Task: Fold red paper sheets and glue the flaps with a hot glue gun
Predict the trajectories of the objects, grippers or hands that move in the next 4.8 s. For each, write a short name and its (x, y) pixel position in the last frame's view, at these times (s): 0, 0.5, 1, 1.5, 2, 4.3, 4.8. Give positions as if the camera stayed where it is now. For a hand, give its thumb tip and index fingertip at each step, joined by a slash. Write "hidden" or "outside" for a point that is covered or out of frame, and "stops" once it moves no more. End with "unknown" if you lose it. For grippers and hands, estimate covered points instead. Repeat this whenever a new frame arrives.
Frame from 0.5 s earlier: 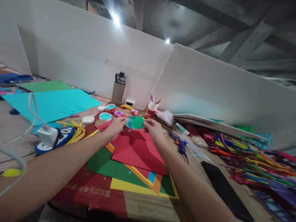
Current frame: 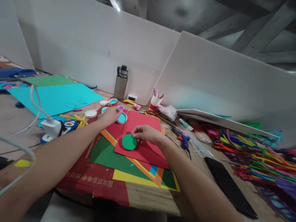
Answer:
blue paper circle: (52, 120) (52, 120) (52, 120) (52, 120) (52, 120) (42, 126) (41, 125)
left hand: (121, 112)/(120, 114) (124, 113)/(125, 113) (127, 114)/(128, 116) (127, 116)/(128, 118) (131, 115)/(131, 117) unknown
right hand: (133, 136)/(133, 135) (130, 139)/(129, 137) (130, 150)/(125, 140) (128, 152)/(124, 140) (128, 151)/(125, 139) (49, 130)/(51, 120) (52, 131)/(58, 125)

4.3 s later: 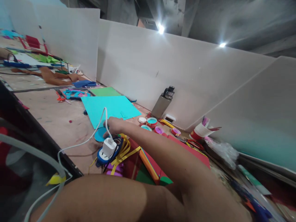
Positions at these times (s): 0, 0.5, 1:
blue paper circle: (101, 134) (101, 135) (142, 112)
right hand: (104, 139)/(105, 128) (106, 141)/(110, 135) (138, 117)/(141, 112)

